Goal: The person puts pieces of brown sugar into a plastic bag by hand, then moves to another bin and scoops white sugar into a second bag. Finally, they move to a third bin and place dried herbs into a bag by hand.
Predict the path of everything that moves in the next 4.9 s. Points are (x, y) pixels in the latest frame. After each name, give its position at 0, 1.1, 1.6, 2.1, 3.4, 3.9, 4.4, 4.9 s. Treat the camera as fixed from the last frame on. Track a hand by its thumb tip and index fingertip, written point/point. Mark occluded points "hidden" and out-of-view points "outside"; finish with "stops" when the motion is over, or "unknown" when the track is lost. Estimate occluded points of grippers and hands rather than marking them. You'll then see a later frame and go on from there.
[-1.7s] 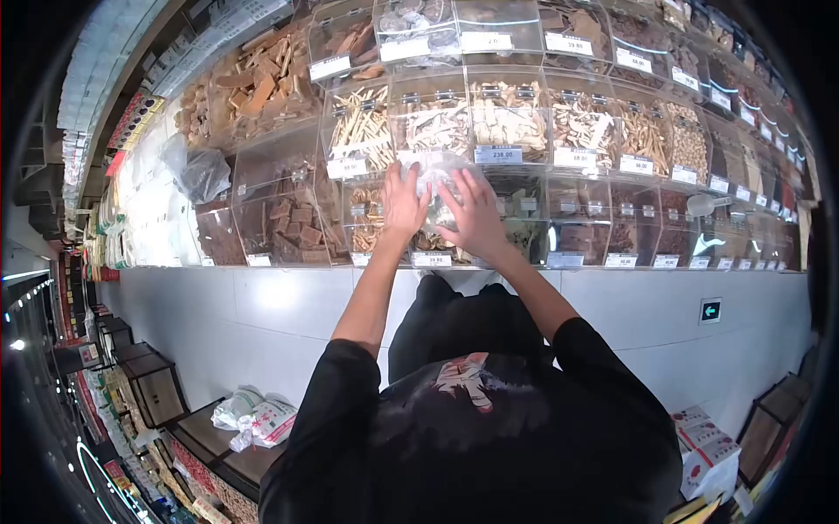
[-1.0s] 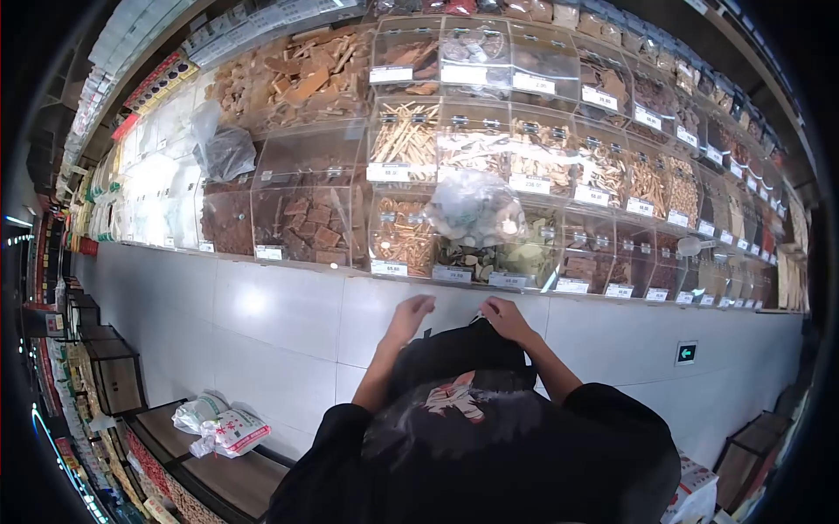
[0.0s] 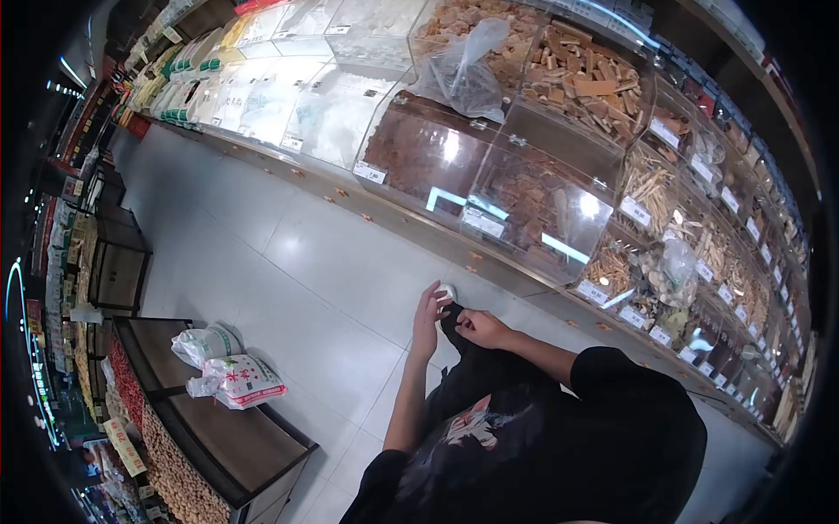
clear plastic bag for brown sugar pieces: (464, 76) (464, 76) (464, 76) (464, 76) (469, 82) (483, 169) (526, 233) (519, 215)
clear acrylic bin lid with price label: (537, 210) (537, 210) (536, 213) (572, 167) (568, 90) stops
left hand: (442, 300)/(442, 287) (380, 241)/(386, 244) (471, 222)/(478, 228) (501, 138)/(496, 137) (459, 49)/(457, 51) (475, 77)/(483, 88) (535, 186)/(539, 201) (502, 209)/(487, 196)
right hand: (458, 329)/(462, 323) (488, 278)/(491, 281) (570, 287)/(567, 287) (651, 224)/(648, 211) (504, 197)/(509, 201) (527, 173)/(511, 171) (556, 223)/(539, 212) (556, 223)/(558, 228)

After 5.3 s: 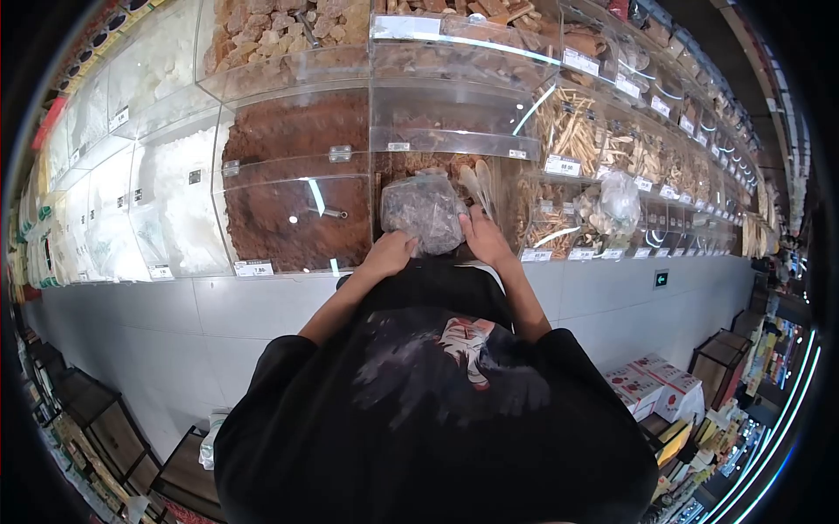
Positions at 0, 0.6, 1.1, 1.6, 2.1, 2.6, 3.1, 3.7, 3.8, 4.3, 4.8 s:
clear plastic bag for brown sugar pieces: (423, 214) (439, 208) (521, 146) (467, 145) (392, 206) (383, 214) (368, 205) (353, 212) stops
clear acrylic bin lid with price label: (458, 86) (458, 86) (458, 86) (458, 86) (458, 86) (466, 89) (473, 171) (448, 214) stops
left hand: (416, 241)/(406, 250) (396, 208)/(404, 227) (421, 100)/(436, 126) (509, 273)/(502, 270) (420, 213)/(406, 182) (373, 204)/(345, 181) (349, 200)/(326, 174) (391, 281)/(388, 247) (389, 308)/(395, 280) (285, 351)/(276, 348) (240, 351)/(236, 348)
right hand: (464, 217)/(471, 218) (490, 204)/(483, 216) (670, 162)/(647, 143) (581, 165)/(553, 146) (443, 215)/(437, 214) (566, 99)/(549, 108) (625, 178)/(571, 173) (434, 301)/(457, 269) (426, 312)/(451, 284) (384, 432)/(390, 430) (339, 362)/(347, 367)

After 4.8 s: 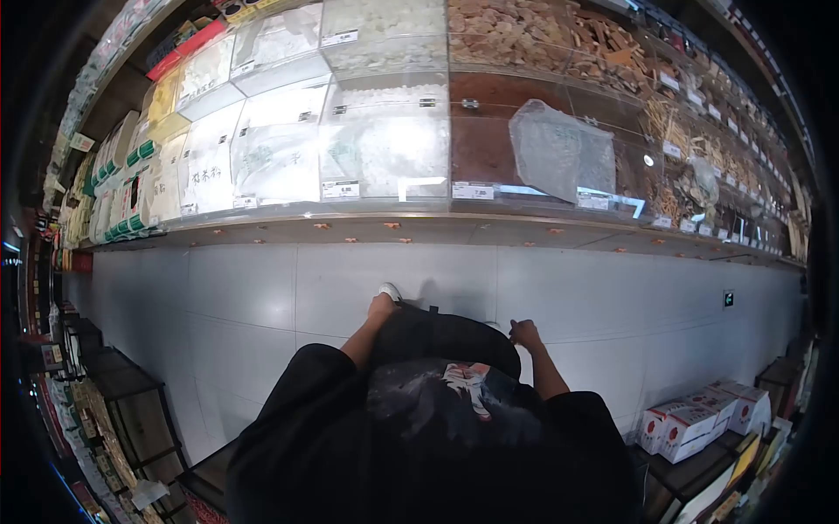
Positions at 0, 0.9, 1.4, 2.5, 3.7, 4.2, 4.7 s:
clear acrylic bin lid with price label: (385, 155) (364, 148) (360, 64) (379, 64) stops
clear plastic bag for white sugar: (357, 155) (357, 155) (357, 155) (316, 192) (314, 139) (308, 138) (302, 137)
left hand: (398, 306)/(389, 305) (321, 191)/(331, 191) (306, 66)/(285, 53) (249, 175)/(253, 182) (323, 139)/(319, 142) (293, 109)/(283, 100) (288, 128)/(282, 114)
right hand: (509, 322)/(512, 331) (420, 183)/(421, 181) (426, 29)/(434, 26) (413, 183)/(422, 176) (337, 124)/(339, 135) (316, 136)/(321, 143) (416, 180)/(428, 166)

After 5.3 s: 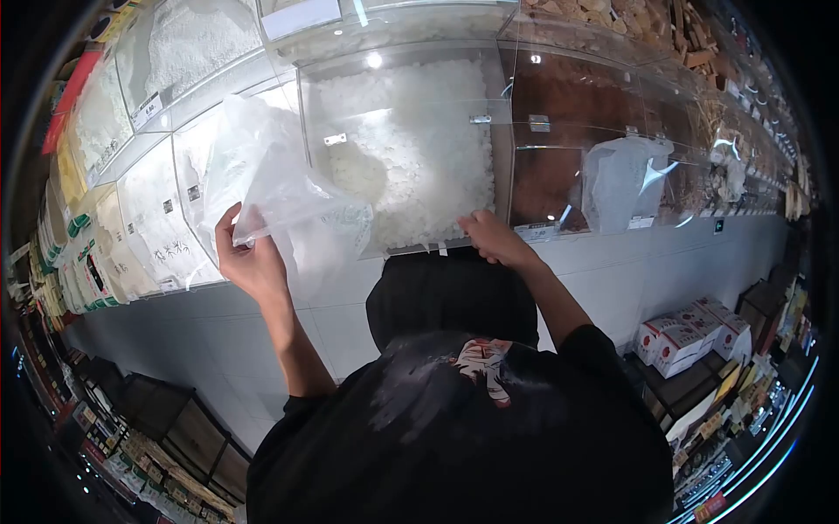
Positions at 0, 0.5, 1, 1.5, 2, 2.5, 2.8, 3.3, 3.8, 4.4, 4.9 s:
clear plastic bag for white sugar: (282, 190) (306, 222) (322, 199) (330, 201) (347, 223) (335, 242) (339, 258) (352, 250) (373, 233) (371, 234) (358, 228)
translucent plastic scoop: (446, 210) (393, 191) (426, 187) (419, 215) (364, 226) (476, 273) (448, 206) (387, 169) (469, 198) (381, 259) (420, 234)
left hand: (252, 211)/(244, 209) (317, 251)/(300, 235) (349, 190)/(343, 199) (383, 168)/(385, 180) (254, 220)/(290, 183) (224, 233)/(256, 194) (225, 249)/(252, 223) (232, 265)/(261, 224) (254, 225)/(289, 185) (261, 234)/(294, 189) (250, 263)/(255, 210)
right hand: (461, 219)/(474, 234) (412, 186)/(418, 203) (452, 209)/(456, 227) (463, 227)/(475, 245) (403, 248)/(423, 241) (571, 337)/(560, 331) (476, 216)/(479, 234) (402, 161)/(407, 179) (521, 223)/(519, 242) (446, 294)/(466, 292) (514, 290)/(527, 285)

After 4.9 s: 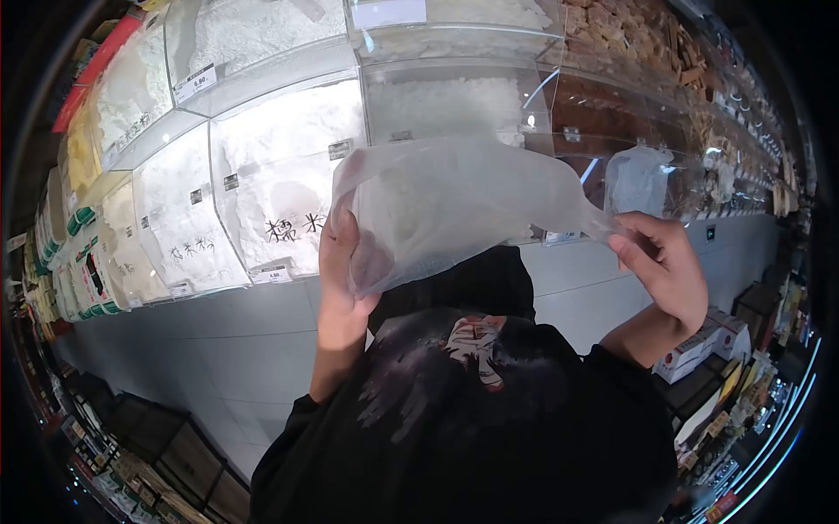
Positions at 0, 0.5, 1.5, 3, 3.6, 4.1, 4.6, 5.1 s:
clear plastic bag for white sugar: (439, 212) (463, 232) (470, 212) (476, 228) (475, 229) (478, 213) (460, 210) (464, 230)
translucent plastic scoop: (544, 194) (464, 168) (540, 182) (479, 168) (518, 171) (561, 175) (469, 196) (569, 184)
left hand: (356, 224)/(350, 178) (409, 277)/(416, 228) (400, 216)/(403, 167) (440, 270)/(446, 217) (413, 237)/(409, 187) (410, 208)/(407, 160) (409, 199)/(410, 159) (414, 288)/(418, 242)
right hand: (614, 237)/(613, 241) (484, 178)/(486, 199) (591, 209)/(586, 225) (501, 168)/(508, 188) (495, 187)/(493, 202) (623, 217)/(613, 231) (516, 226)/(527, 217) (634, 226)/(627, 239)

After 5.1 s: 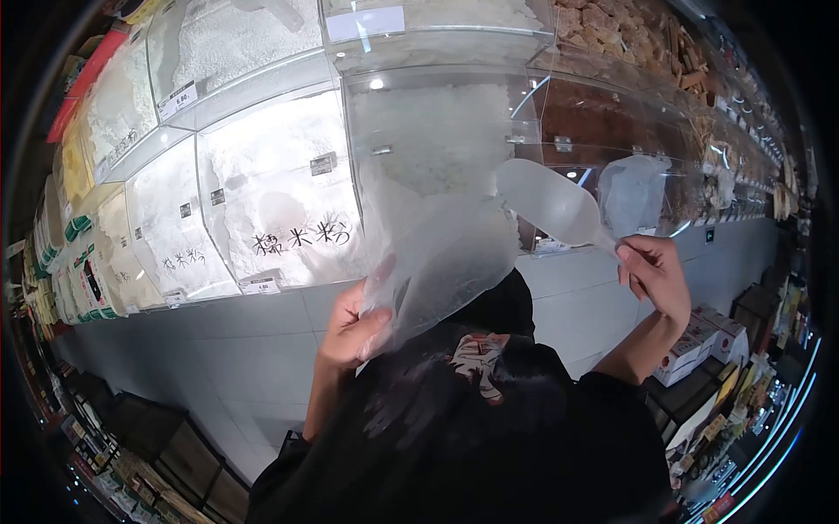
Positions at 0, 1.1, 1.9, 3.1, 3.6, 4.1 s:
clear plastic bag for white sugar: (439, 255) (434, 251) (436, 239) (428, 248) (412, 249) (418, 247)
translucent plastic scoop: (553, 204) (475, 206) (444, 235) hidden (472, 210) (521, 202)
left hand: (386, 315)/(393, 266) (382, 274)/(378, 211) (379, 243)/(384, 190) (365, 273)/(362, 202) (361, 275)/(340, 210) (366, 256)/(359, 193)
right hand: (621, 252)/(614, 263) (504, 208)/(500, 225) (482, 268)/(500, 269) (458, 188)/(456, 198) (516, 221)/(515, 238) (604, 240)/(593, 255)

